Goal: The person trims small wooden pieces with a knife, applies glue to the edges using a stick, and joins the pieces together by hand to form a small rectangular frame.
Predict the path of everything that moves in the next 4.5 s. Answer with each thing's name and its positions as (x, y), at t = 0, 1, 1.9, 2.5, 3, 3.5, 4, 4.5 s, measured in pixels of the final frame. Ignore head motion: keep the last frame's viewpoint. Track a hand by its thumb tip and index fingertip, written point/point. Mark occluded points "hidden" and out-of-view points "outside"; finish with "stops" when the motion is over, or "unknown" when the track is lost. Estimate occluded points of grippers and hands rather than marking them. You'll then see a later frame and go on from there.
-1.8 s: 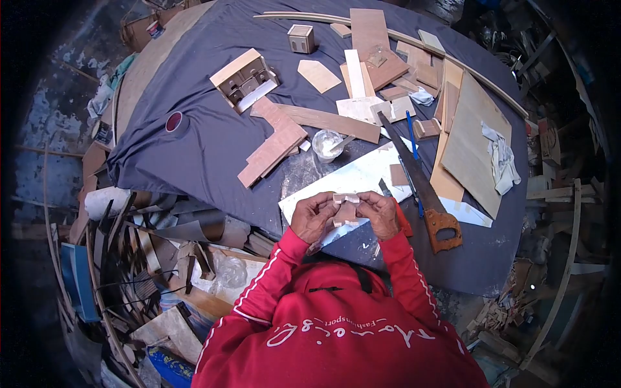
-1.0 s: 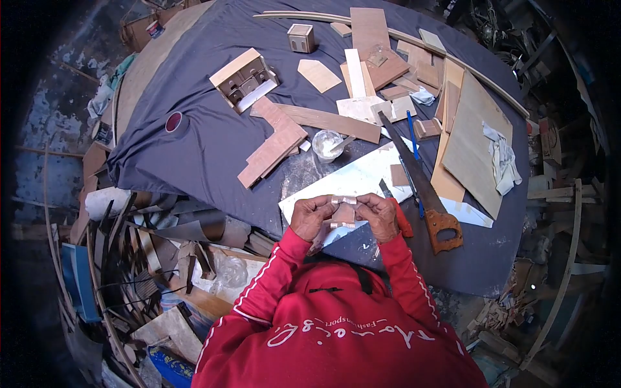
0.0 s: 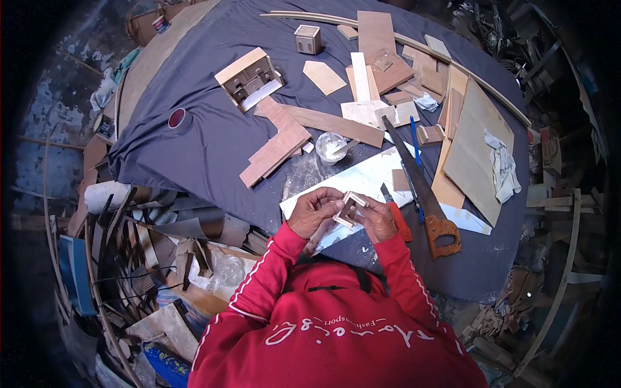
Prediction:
small wooden frame assembly: (348, 210) (347, 207) (339, 204) (344, 196) (348, 197) (348, 194) (350, 193) (347, 189)
left hand: (339, 204)/(343, 196) (339, 201)/(347, 192) (331, 201)/(338, 187) (333, 194)/(330, 180) (336, 200)/(328, 183) (337, 196)/(321, 183) (339, 195)/(323, 183) (335, 195)/(321, 175)
right hand: (360, 209)/(352, 193) (358, 202)/(358, 194) (382, 204)/(387, 186) (359, 216)/(360, 198) (352, 216)/(351, 203) (353, 212)/(351, 203) (355, 211)/(353, 200) (354, 213)/(359, 186)

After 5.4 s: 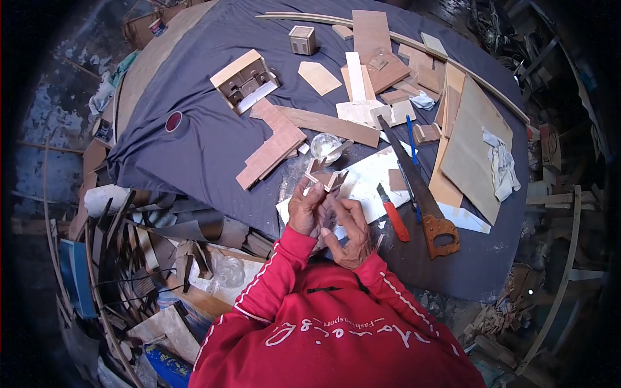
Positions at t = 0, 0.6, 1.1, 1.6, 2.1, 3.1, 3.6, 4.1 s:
left hand: (318, 185)/(320, 173) (317, 189)/(319, 173) (322, 192)/(303, 174) (324, 193)/(302, 173) (319, 190)/(310, 172) (319, 190)/(301, 172) (310, 186)/(323, 174) (310, 183)/(323, 172)
right hand: (328, 229)/(336, 193) (329, 230)/(339, 190) (335, 231)/(340, 200) (336, 227)/(337, 202) (342, 218)/(347, 193) (340, 218)/(337, 196) (357, 201)/(355, 178) (346, 207)/(340, 186)

